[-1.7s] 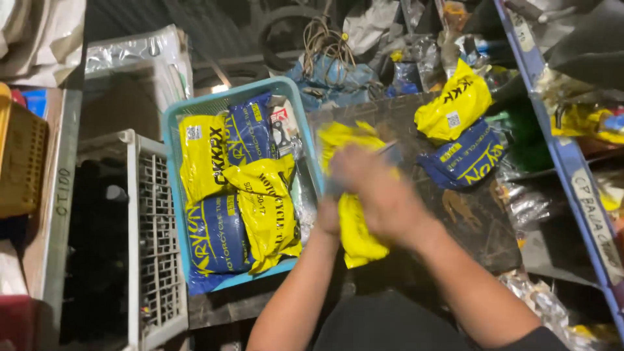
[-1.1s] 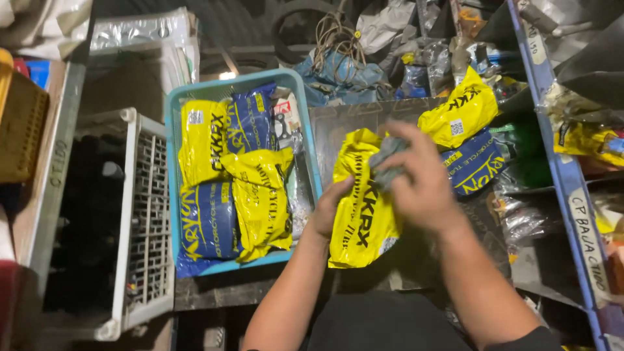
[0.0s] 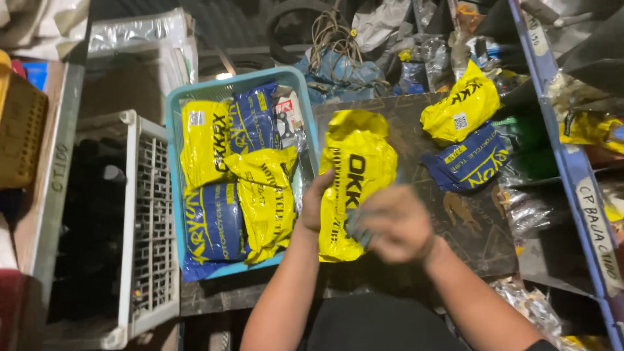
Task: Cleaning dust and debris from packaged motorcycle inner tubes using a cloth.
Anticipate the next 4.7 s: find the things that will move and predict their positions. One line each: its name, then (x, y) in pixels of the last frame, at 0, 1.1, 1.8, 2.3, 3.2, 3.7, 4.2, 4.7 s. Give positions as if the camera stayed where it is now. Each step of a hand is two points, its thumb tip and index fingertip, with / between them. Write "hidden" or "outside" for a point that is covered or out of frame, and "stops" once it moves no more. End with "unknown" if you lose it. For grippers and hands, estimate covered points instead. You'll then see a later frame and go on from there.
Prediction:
yellow OKKRX inner tube package: (355, 183) (359, 179) (370, 163) (405, 191) (361, 177) (365, 178) (383, 184) (379, 187)
grey-blue cloth: (359, 224) (352, 211) (359, 230) (409, 167) (438, 138) (379, 176) (424, 182) (416, 140)
left hand: (331, 176)/(349, 168) (331, 171)/(356, 169) (342, 144)/(376, 147) (387, 168)/(413, 168) (336, 176)/(356, 164) (363, 179)/(363, 157) (359, 175)/(375, 174) (367, 181)/(371, 166)
right hand: (370, 242)/(355, 225) (363, 221)/(352, 209) (369, 241)/(354, 224) (420, 166)/(410, 155) (433, 149)/(438, 125) (381, 187)/(385, 167) (423, 173)/(428, 188) (414, 153)/(414, 159)

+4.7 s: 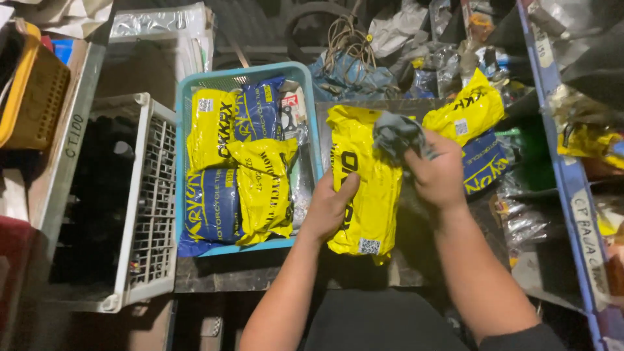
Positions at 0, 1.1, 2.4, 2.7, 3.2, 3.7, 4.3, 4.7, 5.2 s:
yellow OKKRX inner tube package: (365, 182) (381, 189) (329, 150) (375, 159) (383, 161) (339, 176) (357, 165) (379, 187) (334, 164)
grey-blue cloth: (400, 137) (436, 156) (358, 221) (420, 162) (418, 140) (338, 142) (356, 170) (391, 158) (321, 233)
left hand: (352, 176)/(359, 163) (356, 184)/(376, 182) (312, 136)/(315, 139) (364, 160)/(365, 143) (348, 156)/(380, 143) (317, 161)/(339, 155) (325, 158)/(356, 159) (357, 171)/(373, 163) (307, 159)/(329, 154)
right hand: (397, 149)/(398, 155) (440, 152)/(468, 105) (358, 240)/(350, 218) (414, 153)/(416, 145) (411, 153)/(411, 143) (341, 142)/(339, 133) (367, 207)/(345, 176) (399, 181)/(380, 150) (341, 246)/(323, 236)

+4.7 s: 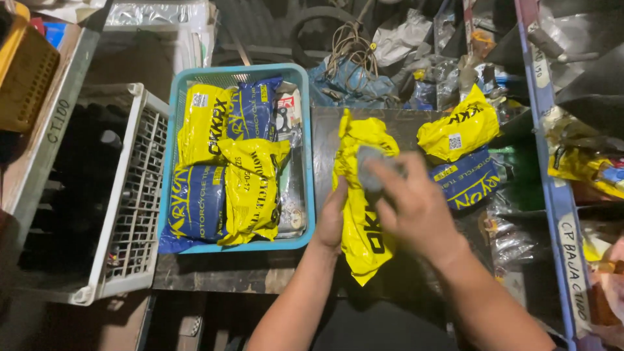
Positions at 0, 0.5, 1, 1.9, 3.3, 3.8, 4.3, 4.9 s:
yellow OKKRX inner tube package: (364, 197) (321, 170) (319, 183) (371, 179) (373, 180) (360, 168) (313, 169) (351, 165)
grey-blue cloth: (375, 170) (299, 240) (346, 171) (369, 240) (396, 220) (352, 195) (325, 187) (351, 226)
left hand: (342, 180)/(360, 173) (293, 163)/(317, 160) (304, 158)/(322, 158) (346, 166)/(366, 161) (357, 163)/(370, 149) (338, 159)/(355, 157) (288, 147)/(316, 147) (324, 156)/(343, 148)
right hand: (382, 193)/(365, 161) (318, 254)/(300, 243) (347, 181)/(339, 176) (381, 244)/(368, 236) (403, 220)/(392, 211) (357, 201)/(349, 185) (332, 188)/(325, 176) (356, 228)/(344, 218)

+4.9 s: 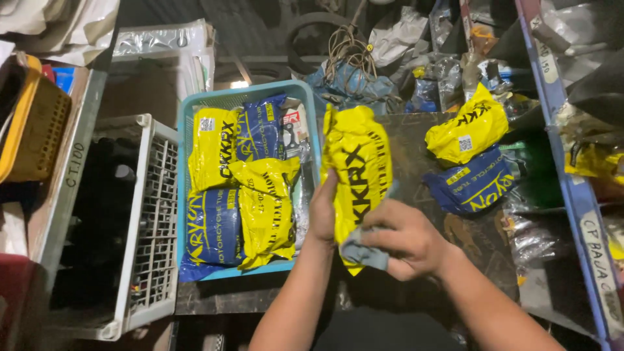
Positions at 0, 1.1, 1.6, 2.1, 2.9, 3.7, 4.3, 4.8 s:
yellow OKKRX inner tube package: (358, 180) (334, 201) (364, 224) (403, 209) (356, 193) (428, 185) (412, 202) (376, 194)
grey-blue cloth: (367, 250) (338, 238) (435, 210) (413, 213) (349, 202) (409, 213) (437, 194) (390, 205)
left hand: (329, 174)/(348, 164) (311, 195)/(340, 188) (354, 248)/(354, 194) (410, 232)/(387, 177) (344, 218)/(331, 173) (426, 226)/(406, 196) (421, 223)/(391, 178) (373, 223)/(358, 170)
right hand: (372, 252)/(358, 241) (342, 257)/(332, 223) (419, 219)/(435, 198) (417, 221)/(409, 199) (357, 214)/(344, 193) (404, 226)/(405, 207) (415, 195)/(435, 181) (382, 209)/(387, 190)

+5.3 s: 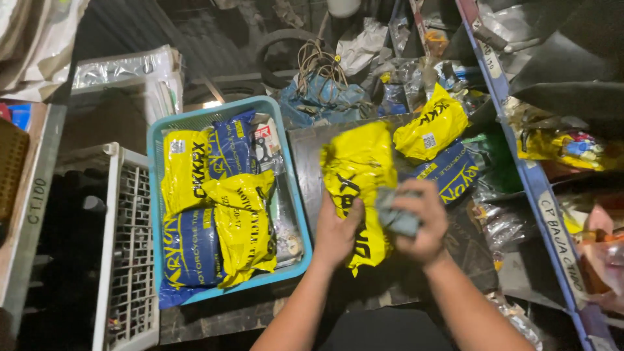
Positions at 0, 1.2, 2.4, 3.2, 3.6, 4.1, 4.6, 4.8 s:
yellow OKKRX inner tube package: (361, 193) (337, 207) (350, 214) (343, 229) (366, 227) (340, 225) (330, 223) (334, 204)
grey-blue cloth: (397, 213) (345, 252) (363, 232) (351, 185) (383, 191) (347, 185) (343, 186) (347, 197)
left hand: (361, 198)/(345, 174) (302, 199)/(331, 184) (318, 192)/(352, 183) (318, 201)/(350, 201) (342, 203)/(367, 194) (312, 203)/(337, 190) (306, 196)/(333, 186) (307, 183)/(335, 170)
right hand: (391, 237)/(390, 204) (334, 259)/(337, 244) (365, 246)/(356, 223) (346, 200)/(348, 179) (384, 198)/(377, 182) (352, 194)/(344, 169) (341, 204)/(346, 159) (348, 227)/(340, 192)

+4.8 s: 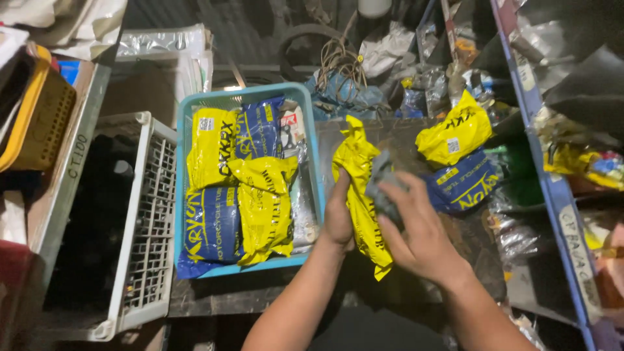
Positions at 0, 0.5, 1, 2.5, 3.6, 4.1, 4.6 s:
yellow OKKRX inner tube package: (363, 195) (395, 207) (346, 206) (340, 199) (376, 200) (344, 199) (377, 210)
grey-blue cloth: (384, 187) (419, 168) (362, 181) (359, 227) (389, 233) (365, 202) (398, 180)
left hand: (338, 172)/(366, 162) (374, 182)/(393, 170) (324, 179)/(351, 173) (314, 174)/(346, 171) (345, 182)/(374, 173) (321, 174)/(350, 171) (354, 180)/(383, 178)
right hand: (381, 217)/(378, 181) (418, 187)/(423, 154) (356, 202)/(350, 170) (354, 245)/(349, 223) (381, 254)/(371, 228) (353, 215)/(360, 194) (380, 192)/(386, 173)

